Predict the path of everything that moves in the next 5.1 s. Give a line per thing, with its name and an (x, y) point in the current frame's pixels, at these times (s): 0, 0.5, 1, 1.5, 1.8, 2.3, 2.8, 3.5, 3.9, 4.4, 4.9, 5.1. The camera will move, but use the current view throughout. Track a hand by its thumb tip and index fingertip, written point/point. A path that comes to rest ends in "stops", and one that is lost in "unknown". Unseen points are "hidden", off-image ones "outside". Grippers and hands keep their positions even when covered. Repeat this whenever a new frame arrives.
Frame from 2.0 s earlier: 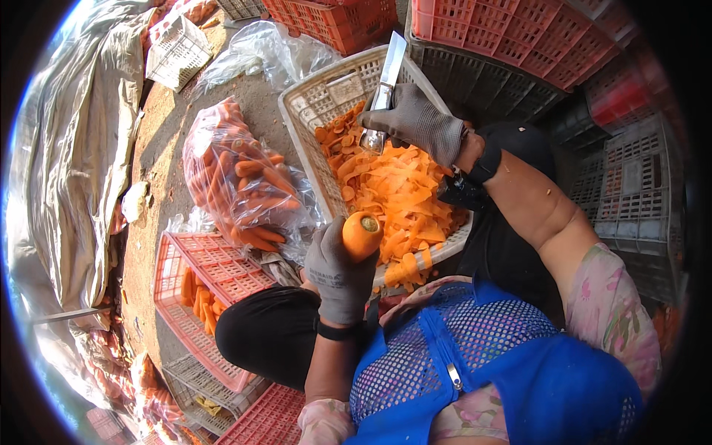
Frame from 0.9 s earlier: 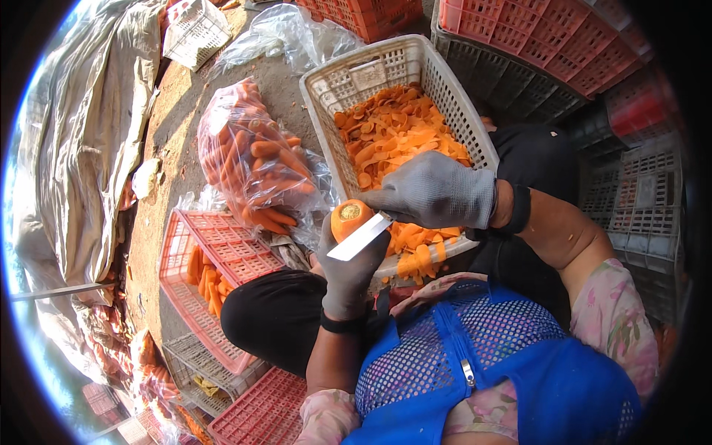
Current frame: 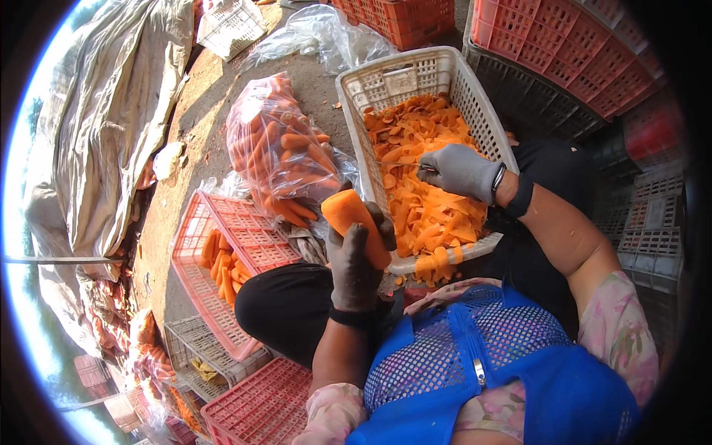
metal peeler knife: (427, 169) (421, 184) (431, 195) (443, 217) (427, 181) (438, 129) (414, 201) (422, 118) (431, 232) (446, 165) (448, 115) (427, 243)
carrot: (355, 226) (195, 265) hidden hidden hidden hidden hidden hidden hidden hidden hidden hidden
carrot: hidden hidden hidden (307, 221) (270, 209) (336, 205) (397, 196) (406, 232) (391, 214) (392, 226) (393, 230) (390, 221)
left hand: (367, 227)/(353, 185) (191, 256)/(195, 249) (303, 210)/(303, 209) (315, 209)/(310, 213) (265, 205)/(275, 198) (307, 173)/(340, 170) (377, 168)/(418, 171) (386, 190)/(419, 191) (362, 181)/(404, 178) (361, 190)/(400, 188) (361, 191)/(406, 191) (360, 188)/(405, 192)
right hand: (427, 171)/(431, 164) (424, 182)/(429, 174) (444, 195)/(450, 188) (457, 212)/(453, 201) (426, 187)/(436, 182) (434, 129)/(414, 137) (411, 230)/(405, 219) (407, 146)/(412, 142) (421, 269)/(413, 259) (422, 196)/(416, 185) (424, 137)/(418, 124) (420, 280)/(412, 272)

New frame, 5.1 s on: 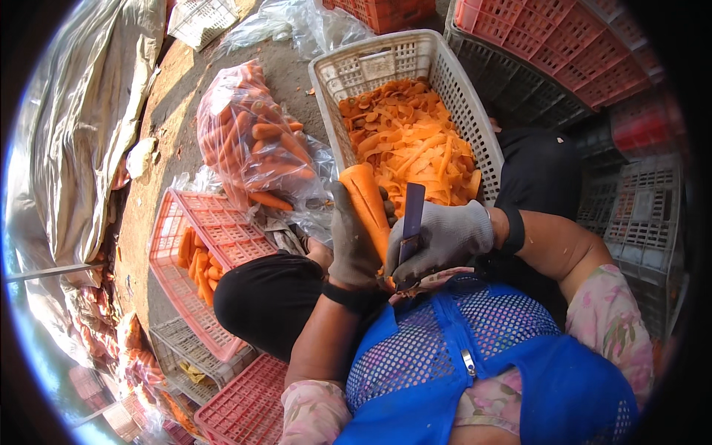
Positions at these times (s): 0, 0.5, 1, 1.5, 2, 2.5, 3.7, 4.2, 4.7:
metal peeler knife: (409, 237) (430, 139) (435, 75) (416, 169) (414, 174) (436, 108) (447, 91) (456, 96) (404, 208)
carrot: (369, 214) (369, 224) (373, 228) (376, 222) (379, 227) (375, 230) (394, 249) (372, 225) (375, 215)
left hand: (336, 179)/(384, 181) (330, 183)/(379, 185) (334, 187)/(381, 178) (345, 182)/(385, 163) (351, 184)/(385, 167) (351, 185)/(388, 180) (374, 198)/(416, 203) (336, 183)/(376, 177) (349, 176)/(395, 175)
right hand: (404, 276)/(395, 267) (404, 166)/(399, 161) (412, 87)/(403, 83) (394, 199)/(389, 194) (395, 208)/(389, 199) (407, 132)/(401, 123) (415, 112)/(405, 98) (425, 101)/(421, 98) (395, 236)/(389, 227)

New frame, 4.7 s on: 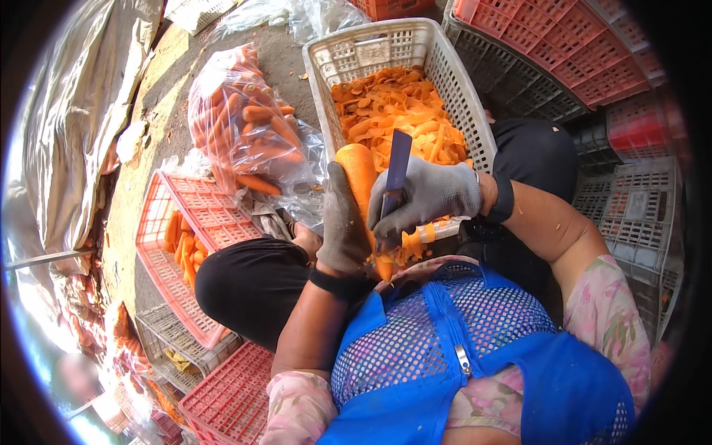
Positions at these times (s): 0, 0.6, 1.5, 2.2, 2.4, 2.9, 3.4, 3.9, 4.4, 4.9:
metal peeler knife: (393, 191) (395, 210) (423, 51) (425, 71) (405, 196) (433, 63) (420, 112) (412, 76) (424, 73) (420, 64)
carrot: (363, 198) (359, 197) (380, 211) (362, 212) (360, 209) (365, 206) (365, 195) (374, 190) (349, 192) (339, 221)
left hand: (337, 157)/(384, 159) (328, 165)/(371, 166) (357, 175)/(383, 164) (325, 170)/(377, 172) (319, 165)/(373, 169) (335, 176)/(383, 169) (399, 200)/(390, 174) (394, 190)/(370, 165) (364, 174)/(350, 152) (363, 228)/(383, 192)
right hand: (382, 220)/(377, 210) (387, 242)/(380, 231) (404, 65)/(410, 47) (400, 87)/(398, 77) (388, 236)/(381, 226) (402, 73)/(403, 74) (390, 150)/(382, 135) (383, 95)/(384, 98) (397, 80)/(397, 79) (397, 69)/(398, 77)

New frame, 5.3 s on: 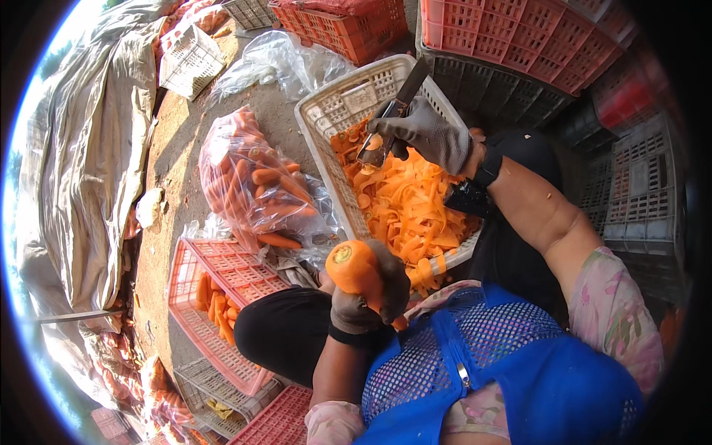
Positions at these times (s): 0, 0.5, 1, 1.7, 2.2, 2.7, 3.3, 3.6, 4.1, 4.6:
metal peeler knife: (394, 112) (383, 237) (385, 223) (379, 194) (392, 229) (396, 253) (392, 233) (417, 238) (432, 254) (403, 152)
carrot: (358, 274) (353, 237) (368, 245) (388, 246) (328, 251) (334, 243) (216, 334) stops
carrot: (278, 240) (278, 240) (278, 240) (278, 240) (278, 240) (278, 240) (296, 246) (301, 248) (307, 249) (299, 207)
left hand: (357, 298)/(391, 257) (391, 241)/(370, 220) (400, 252)/(387, 233) (395, 249)/(372, 219) (311, 225)/(319, 224) (326, 214)/(322, 214) (258, 233)/(265, 230) (289, 232)/(286, 234) (311, 234)/(300, 240) (305, 207)/(294, 194)
right hand: (379, 113)/(376, 118) (394, 227)/(368, 210) (395, 213)/(387, 205) (393, 197)/(393, 186) (401, 223)/(402, 217) (418, 230)/(420, 226) (412, 218)/(416, 211) (433, 224)/(435, 215) (442, 242)/(443, 230) (391, 158)/(389, 163)

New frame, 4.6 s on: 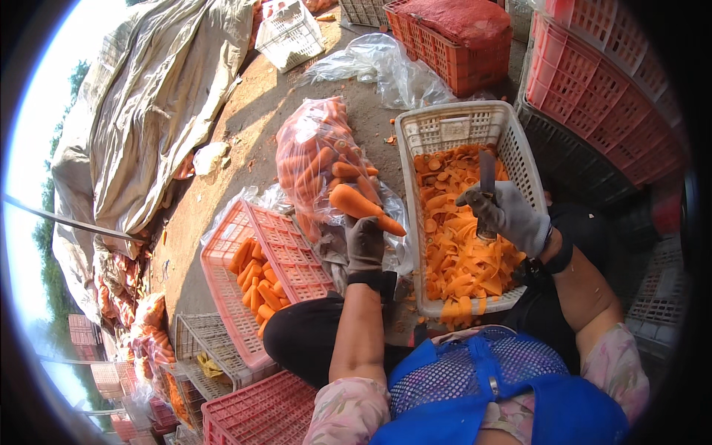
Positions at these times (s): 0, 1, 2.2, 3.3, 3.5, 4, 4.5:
metal peeler knife: (487, 194) (505, 134) (500, 161) (487, 187) (501, 154) (506, 140) (454, 273)
carrot: (365, 208) (430, 251) (433, 269) (438, 252) (441, 256) (417, 249) (423, 250)
left hand: (374, 210)/(365, 194) (423, 224)/(445, 224) (418, 238)/(449, 241) (465, 264)/(449, 229) (464, 267)/(443, 229) (446, 256)/(427, 226) (401, 224)/(441, 220)
right hand: (477, 196)/(472, 199) (482, 134)/(490, 130) (477, 170)/(476, 166) (460, 213)/(458, 200) (475, 159)/(478, 155) (486, 148)/(485, 143) (441, 308)/(435, 297)

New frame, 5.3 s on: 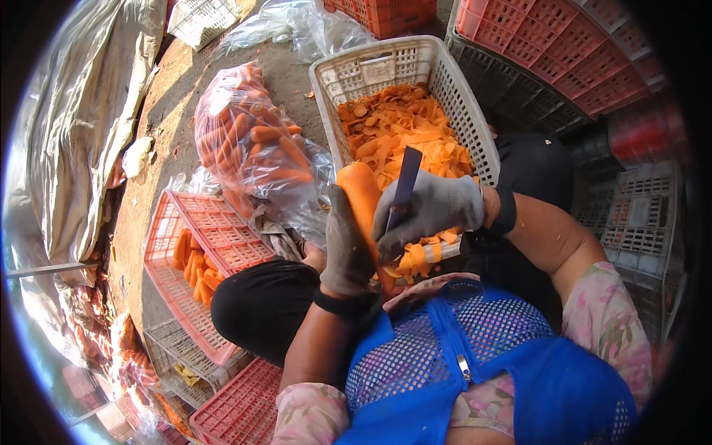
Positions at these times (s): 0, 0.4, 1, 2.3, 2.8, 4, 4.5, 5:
metal peeler knife: (400, 205) (419, 124) (400, 198) (404, 197) (424, 74) (425, 100) (413, 94) (377, 202)
carrot: (365, 214) (379, 222) (360, 219) (355, 222) (364, 224) (371, 219) (370, 210) (348, 205)
left hand: (335, 182)/(388, 187) (364, 198)/(373, 169) (326, 183)/(368, 178) (323, 185)/(361, 182) (331, 193)/(371, 188) (387, 212)/(382, 189) (395, 215)/(366, 183) (389, 210)/(358, 183)
right hand: (387, 237)/(380, 229) (389, 150)/(388, 143) (384, 240)/(377, 229) (390, 241)/(382, 229) (395, 90)/(395, 86) (399, 126)/(393, 114) (385, 115)/(389, 107) (390, 199)/(373, 175)

